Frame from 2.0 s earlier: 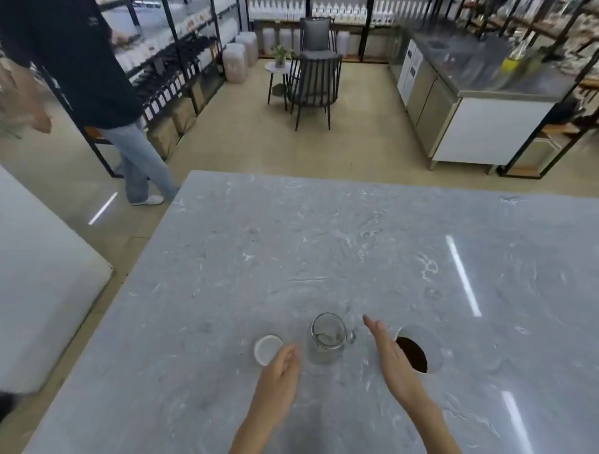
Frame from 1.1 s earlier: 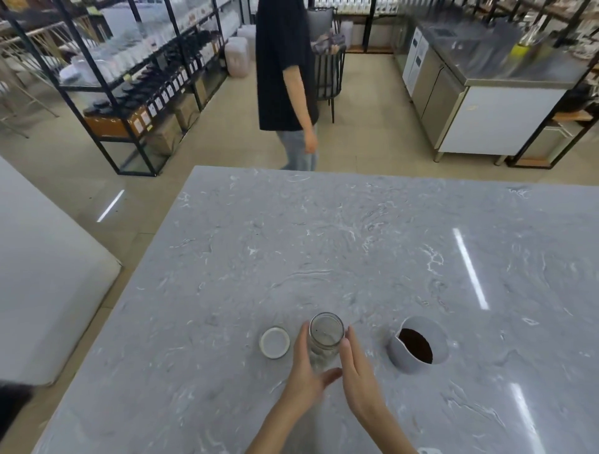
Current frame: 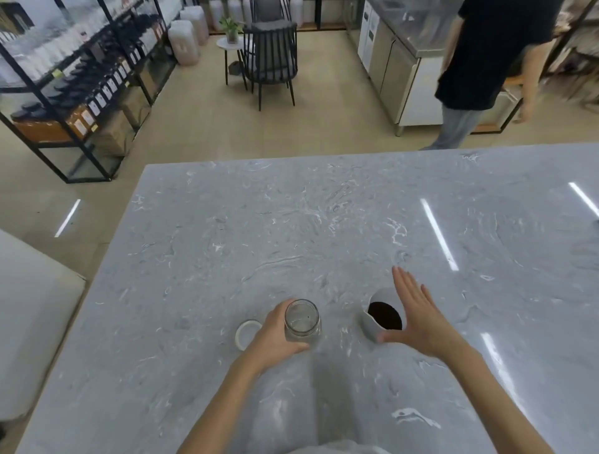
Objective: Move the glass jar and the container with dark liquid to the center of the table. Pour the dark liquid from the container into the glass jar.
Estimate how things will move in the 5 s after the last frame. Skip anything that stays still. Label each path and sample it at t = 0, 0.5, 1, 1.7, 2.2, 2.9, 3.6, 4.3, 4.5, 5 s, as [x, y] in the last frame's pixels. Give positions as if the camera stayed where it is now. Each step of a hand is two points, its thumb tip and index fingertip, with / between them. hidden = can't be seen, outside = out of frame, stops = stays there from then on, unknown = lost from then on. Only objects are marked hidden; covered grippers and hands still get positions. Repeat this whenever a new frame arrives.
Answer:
glass jar with handle: [302, 322] [301, 324] [302, 330] [308, 327] [317, 328] [395, 307] [433, 262] [473, 238] [474, 234] [473, 224]
clear plastic measuring cup: [385, 315] [380, 316] [377, 322] [378, 322] [418, 311] [476, 287] [510, 212] [539, 176] [541, 173] [531, 160]
left hand: [311, 348]/[297, 299] [311, 353]/[303, 307] [312, 362]/[303, 308] [323, 353]/[305, 313] [338, 352]/[313, 313] [411, 336]/[395, 284] [455, 278]/[426, 227] [510, 251]/[466, 207] [511, 245]/[466, 203] [513, 231]/[463, 194]
right hand: [373, 334]/[394, 267] [376, 335]/[384, 291] [370, 342]/[380, 294] [374, 343]/[379, 302] [416, 334]/[415, 289] [472, 304]/[461, 254] [491, 247]/[439, 203] [529, 207]/[475, 180] [532, 203]/[482, 178] [522, 188]/[473, 170]

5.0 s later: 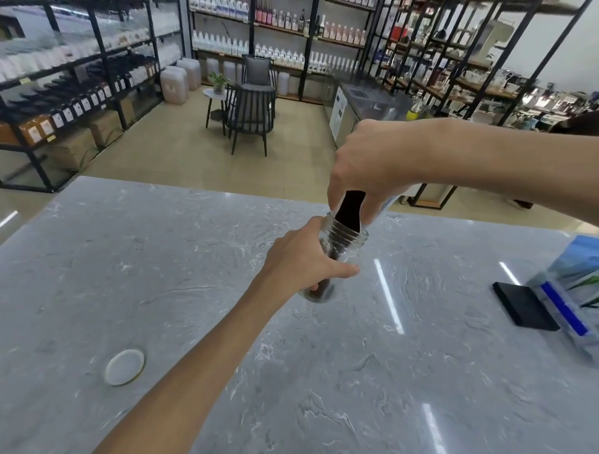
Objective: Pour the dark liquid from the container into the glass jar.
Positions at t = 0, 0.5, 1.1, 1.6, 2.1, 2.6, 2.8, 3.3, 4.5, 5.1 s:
glass jar with handle: [333, 257] [329, 250] [319, 251] [318, 250] [318, 245] [315, 245] [315, 246] [317, 249] [310, 258] [306, 262]
clear plastic measuring cup: [358, 200] [353, 188] [342, 192] [341, 197] [342, 183] [336, 188] [336, 186] [336, 197] [324, 207] [320, 214]
left hand: [361, 266]/[332, 231] [356, 258]/[327, 226] [344, 261]/[319, 226] [344, 261]/[319, 227] [343, 256]/[318, 219] [340, 256]/[314, 219] [340, 256]/[314, 221] [341, 258]/[316, 223] [334, 264]/[307, 232] [330, 271]/[302, 236]
right hand: [359, 225]/[329, 207] [352, 219]/[321, 196] [345, 223]/[313, 203] [346, 219]/[311, 199] [346, 217]/[310, 191] [341, 217]/[303, 190] [342, 217]/[303, 187] [348, 217]/[305, 194] [340, 224]/[294, 201] [338, 229]/[292, 204]

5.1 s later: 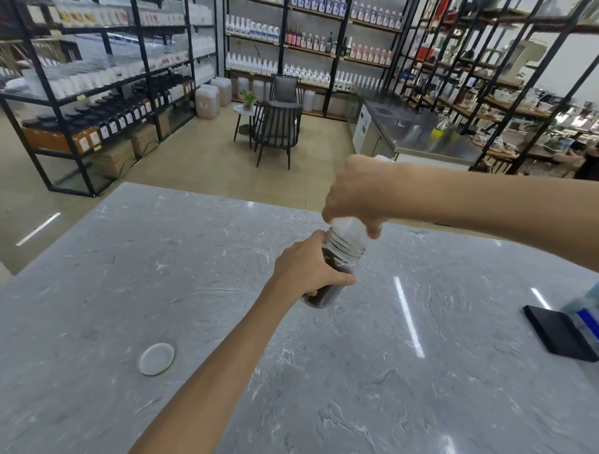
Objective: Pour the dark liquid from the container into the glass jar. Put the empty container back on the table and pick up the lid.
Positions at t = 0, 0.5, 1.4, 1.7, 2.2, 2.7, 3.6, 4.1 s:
glass jar with handle: [333, 269] [333, 274] [334, 273] [328, 276] [267, 312] [272, 375] [259, 392] [252, 393]
clear plastic measuring cup: [349, 223] [348, 227] [350, 227] [345, 225] [367, 299] [351, 384] [330, 397] [332, 396]
left hand: [356, 278]/[330, 244] [356, 282]/[331, 249] [356, 279]/[331, 250] [353, 284]/[327, 252] [280, 336]/[268, 288] [286, 404]/[276, 347] [263, 425]/[270, 367] [250, 430]/[252, 348]
right hand: [367, 238]/[322, 213] [365, 243]/[321, 217] [369, 242]/[323, 218] [363, 251]/[318, 218] [352, 312]/[355, 268] [342, 409]/[356, 347] [327, 422]/[338, 356] [333, 383]/[341, 340]

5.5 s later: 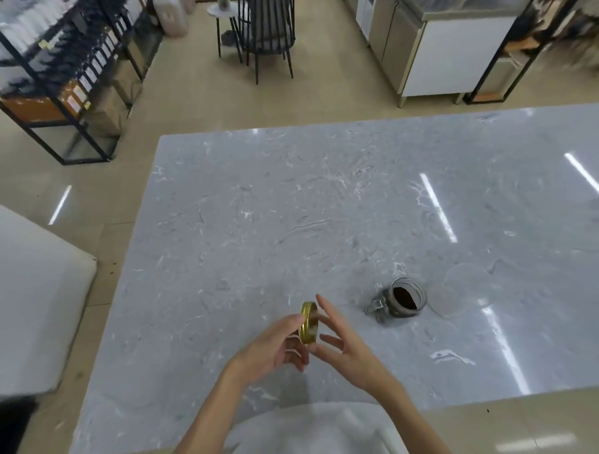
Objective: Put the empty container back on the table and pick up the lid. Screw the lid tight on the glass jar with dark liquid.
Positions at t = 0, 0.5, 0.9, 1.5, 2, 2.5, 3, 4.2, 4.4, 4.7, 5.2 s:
glass jar with handle: [401, 301] [401, 301] [394, 302] [394, 302] [389, 304] [391, 303] [387, 299] [380, 298] [377, 301] [372, 303] [374, 310]
gold metal lid with white inside: [309, 323] [410, 284] [427, 294] [404, 293] [405, 296] [404, 295] [402, 289] [397, 290] [391, 295] [384, 298] [386, 307]
left hand: [307, 317]/[317, 330] [365, 307]/[351, 288] [416, 327]/[376, 271] [420, 320]/[408, 278] [412, 322]/[397, 284] [416, 322]/[405, 280] [406, 321]/[403, 284] [398, 318]/[386, 277] [394, 316]/[393, 282] [390, 317]/[394, 291] [392, 313]/[392, 301]
right hand: [307, 346]/[317, 297] [392, 307]/[405, 263] [416, 317]/[415, 273] [403, 307]/[384, 277] [402, 308]/[381, 279] [402, 308]/[384, 278] [384, 302]/[410, 269] [395, 293]/[401, 264] [377, 304]/[375, 281] [372, 295]/[374, 282] [374, 293]/[371, 295]

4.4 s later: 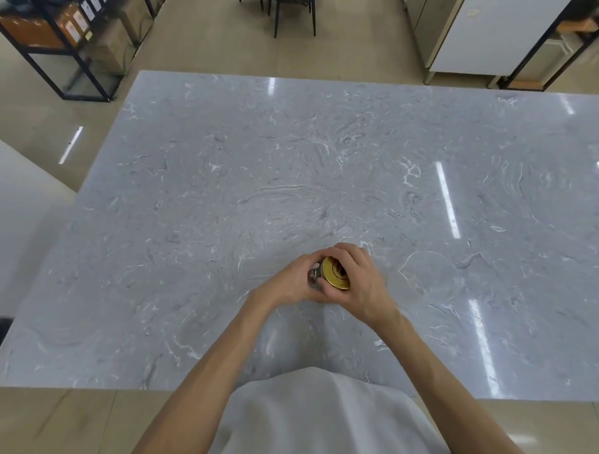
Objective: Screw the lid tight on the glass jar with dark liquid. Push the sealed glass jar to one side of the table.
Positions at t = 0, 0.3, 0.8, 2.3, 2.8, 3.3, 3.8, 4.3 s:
glass jar with handle: [326, 277] [322, 278] [321, 286] [327, 267] [310, 148] [307, 157] stops
gold metal lid with white inside: [338, 271] [331, 274] [330, 283] [328, 257] [311, 135] stops
clear plastic measuring cup: [427, 279] [427, 279] [427, 279] [427, 279] [427, 279] [427, 279] [427, 279] [402, 202]
left hand: [339, 294]/[345, 258] [336, 295]/[345, 269] [338, 292]/[341, 279] [319, 255]/[307, 246] [307, 128]/[304, 124] [300, 125]/[288, 120] [358, 221]/[367, 216] [397, 174]/[399, 174]
right hand: [320, 279]/[323, 254] [318, 268]/[323, 256] [319, 267]/[316, 269] [346, 260]/[344, 247] [314, 135]/[318, 131] [316, 137]/[329, 134] [477, 235]/[457, 227] [435, 181]/[422, 188]

